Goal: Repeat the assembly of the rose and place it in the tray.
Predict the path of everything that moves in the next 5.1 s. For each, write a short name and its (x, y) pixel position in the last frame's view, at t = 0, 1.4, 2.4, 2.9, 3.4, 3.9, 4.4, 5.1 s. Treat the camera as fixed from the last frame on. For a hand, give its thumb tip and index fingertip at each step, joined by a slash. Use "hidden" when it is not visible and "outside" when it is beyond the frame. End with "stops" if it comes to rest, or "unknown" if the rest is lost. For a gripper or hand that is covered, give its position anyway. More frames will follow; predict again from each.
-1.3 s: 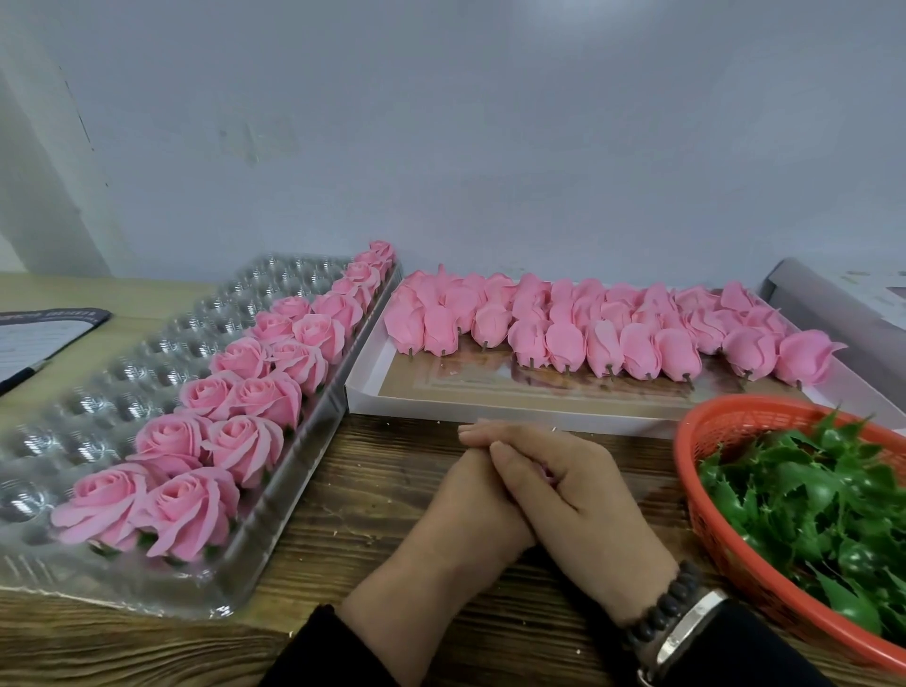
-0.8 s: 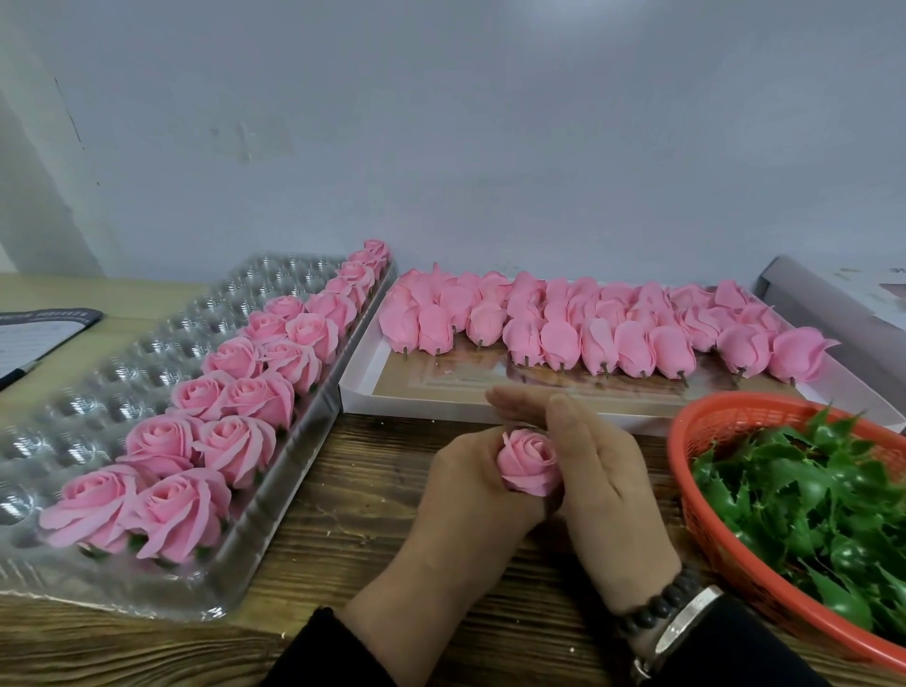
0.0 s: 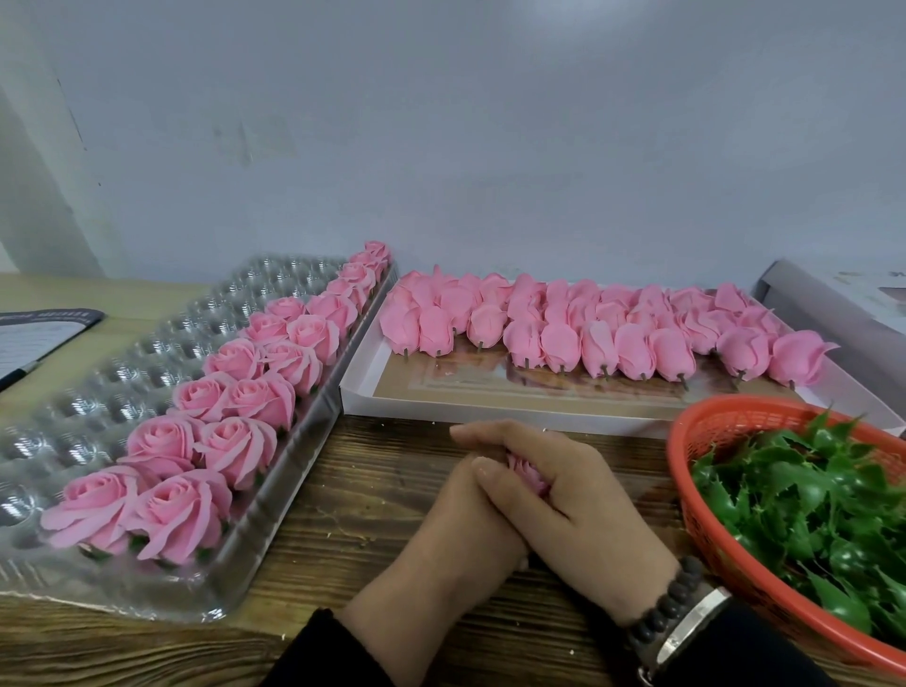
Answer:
pink artificial rose: (525, 475) (460, 421) (519, 473) (512, 488) (481, 443) (481, 444) (485, 448) (506, 444)
left hand: (549, 488)/(567, 482) (550, 424)/(535, 419) (550, 454)/(571, 451) (536, 469)/(570, 475) (522, 438)/(529, 468) (521, 453)/(533, 449) (526, 461)/(549, 429) (550, 490)/(535, 410)
right hand: (483, 458)/(440, 427) (467, 480)/(452, 419) (516, 423)/(476, 383) (492, 444)/(446, 396) (480, 450)/(442, 387) (468, 465)/(455, 398) (466, 470)/(457, 431) (487, 466)/(485, 434)

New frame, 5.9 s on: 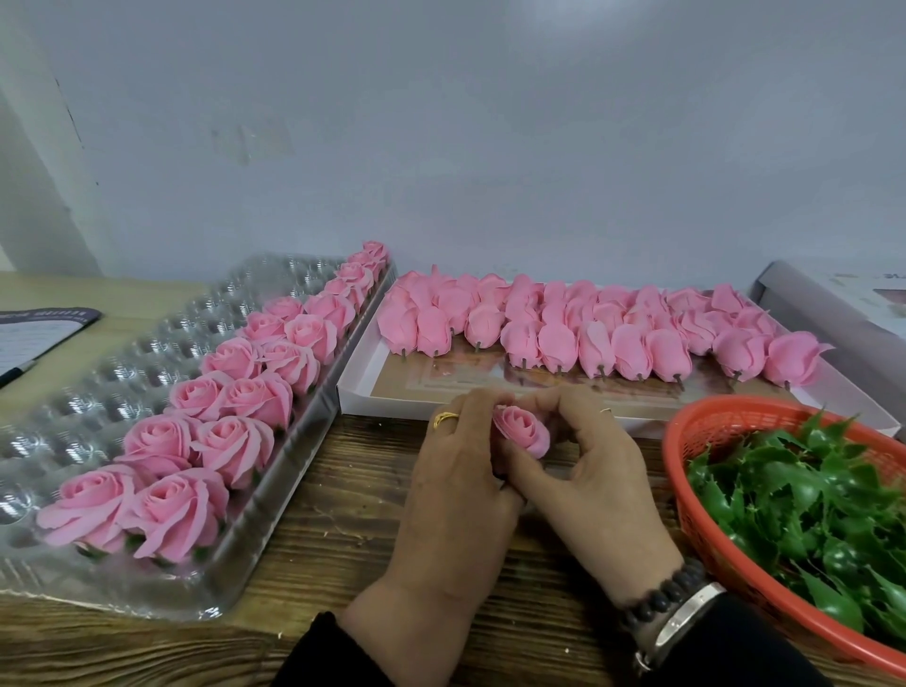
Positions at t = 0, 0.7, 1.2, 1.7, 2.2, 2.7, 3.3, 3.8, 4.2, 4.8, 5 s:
pink artificial rose: (520, 432) (510, 436) (513, 441) (469, 412) (281, 118) (293, 248) (307, 289) stops
left hand: (533, 463)/(546, 404) (519, 452)/(525, 412) (533, 452)/(532, 419) (503, 417)/(480, 403) (333, 162)/(308, 126) (302, 275)/(295, 255) (296, 294)/(301, 293) (290, 305)/(299, 285) (373, 211)/(379, 211) (530, 358)/(499, 316) (544, 346)/(508, 313)
right hand: (492, 448)/(500, 420) (487, 449)/(493, 419) (476, 452)/(498, 419) (532, 414)/(516, 420) (497, 445)/(495, 435) (488, 464)/(488, 440) (488, 473)/(489, 407) (491, 466)/(489, 414) (493, 464)/(489, 451) (513, 456)/(511, 451) (515, 454)/(519, 454)

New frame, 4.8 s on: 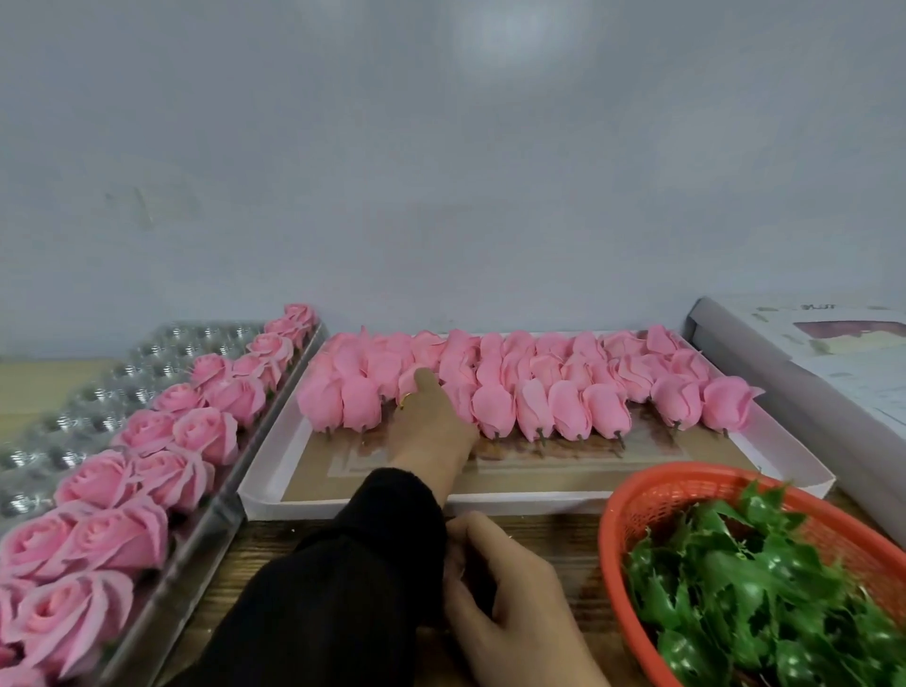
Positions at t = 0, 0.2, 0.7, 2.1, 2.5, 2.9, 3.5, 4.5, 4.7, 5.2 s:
pink artificial rose: (457, 401) (462, 401) (424, 402) (432, 549) (430, 555) (419, 588) (383, 559) (343, 589) (339, 598) (361, 608)
left hand: (467, 424)/(433, 379) (482, 408)/(443, 373) (435, 416)/(412, 382) (452, 578)/(417, 464) (428, 595)/(393, 463) (464, 638)/(451, 524) (448, 580)/(432, 529) (375, 540)/(365, 490) (367, 530)/(359, 485) (285, 548)/(362, 447)
right hand: (437, 571)/(427, 574) (440, 566)/(439, 574) (446, 560)/(428, 549) (424, 565)/(427, 524) (433, 594)/(420, 539) (414, 624)/(393, 571) (447, 554)/(424, 509) (360, 629)/(373, 660) (355, 635)/outside (341, 649)/(331, 556)

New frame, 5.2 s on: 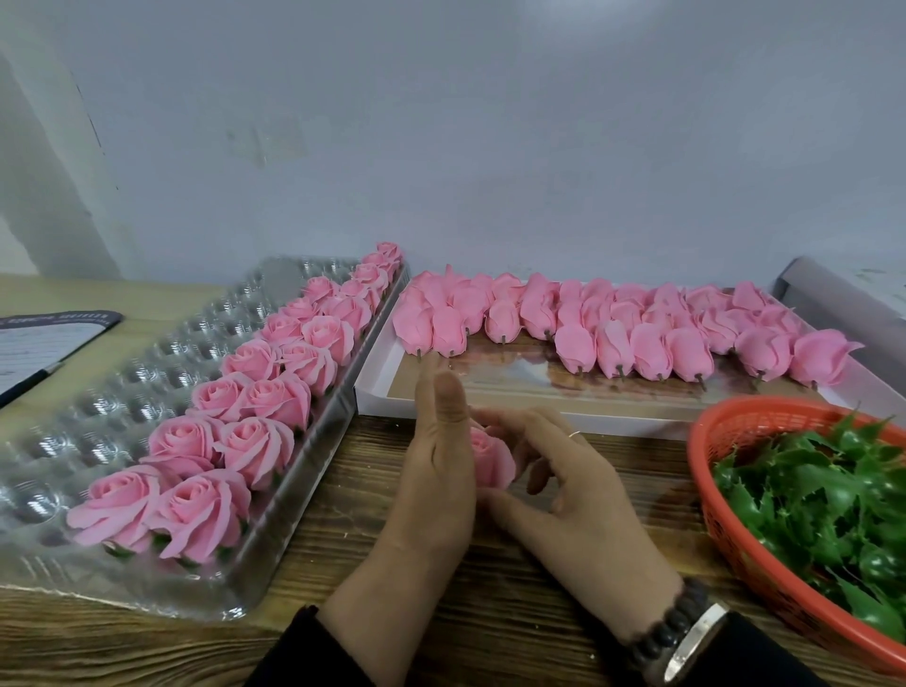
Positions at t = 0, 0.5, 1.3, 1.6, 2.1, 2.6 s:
pink artificial rose: (484, 460) (523, 452) (506, 459) (453, 412) (471, 426) (473, 428)
left hand: (440, 393)/(471, 349) (555, 441)/(504, 364) (562, 488)/(552, 483) (518, 410)/(528, 416) (535, 410)/(541, 425) (531, 408)/(536, 423)
right hand: (460, 498)/(458, 420) (511, 442)/(517, 435) (520, 445)/(497, 437) (498, 479)/(502, 435) (474, 473)/(480, 463) (479, 465)/(474, 470)

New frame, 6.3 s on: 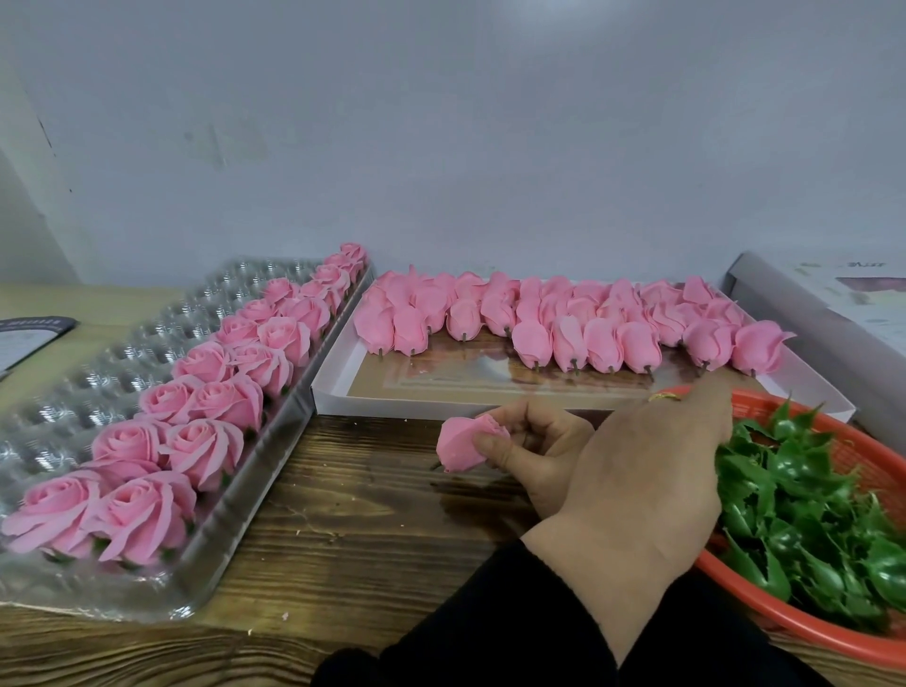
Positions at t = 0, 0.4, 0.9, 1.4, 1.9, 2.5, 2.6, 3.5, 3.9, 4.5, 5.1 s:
pink artificial rose: hidden (470, 441) (476, 429) (483, 416) (480, 431) (485, 430) (484, 429) (453, 466) (399, 433) stops
green plastic calyx: hidden hidden hidden (409, 429) (441, 436) (442, 433) (444, 433) (444, 453) (444, 463) stops

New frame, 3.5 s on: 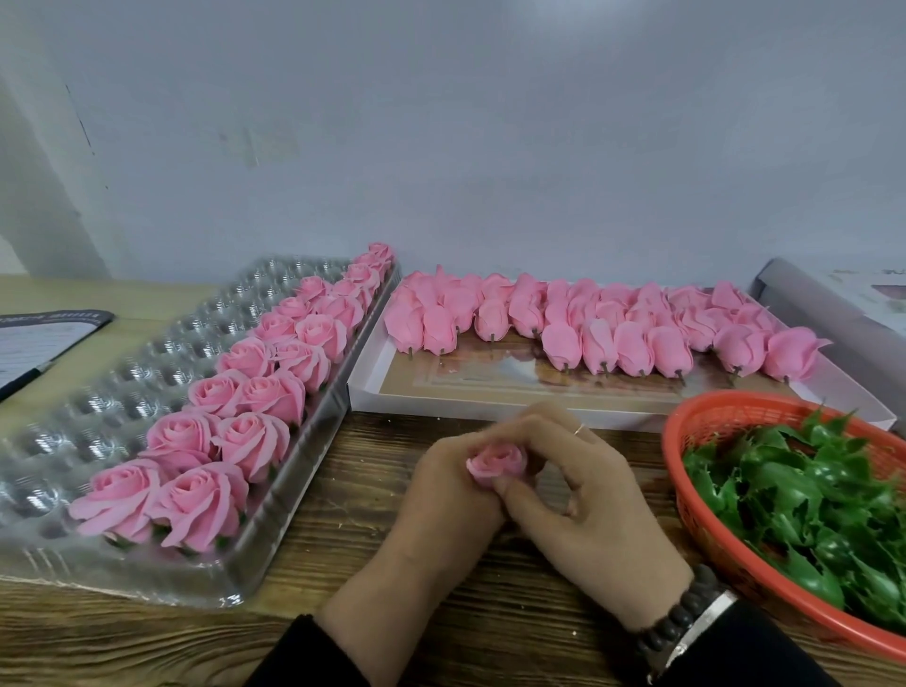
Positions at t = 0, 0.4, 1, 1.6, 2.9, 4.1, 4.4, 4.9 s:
pink artificial rose: (497, 465) (443, 430) (448, 428) (450, 428) (487, 465) (486, 447) (493, 455) (508, 470)
left hand: (530, 474)/(541, 471) (505, 409)/(521, 402) (493, 402)/(524, 414) (533, 422)/(524, 438) (515, 480)/(521, 457) (533, 452)/(537, 454) (521, 450)/(562, 464) (552, 458)/(570, 465)
right hand: (488, 469)/(467, 446) (455, 482)/(477, 429) (450, 487)/(473, 447) (465, 481)/(463, 463) (470, 475)/(459, 472) (467, 485)/(460, 387) (467, 422)/(433, 424) (500, 405)/(453, 401)

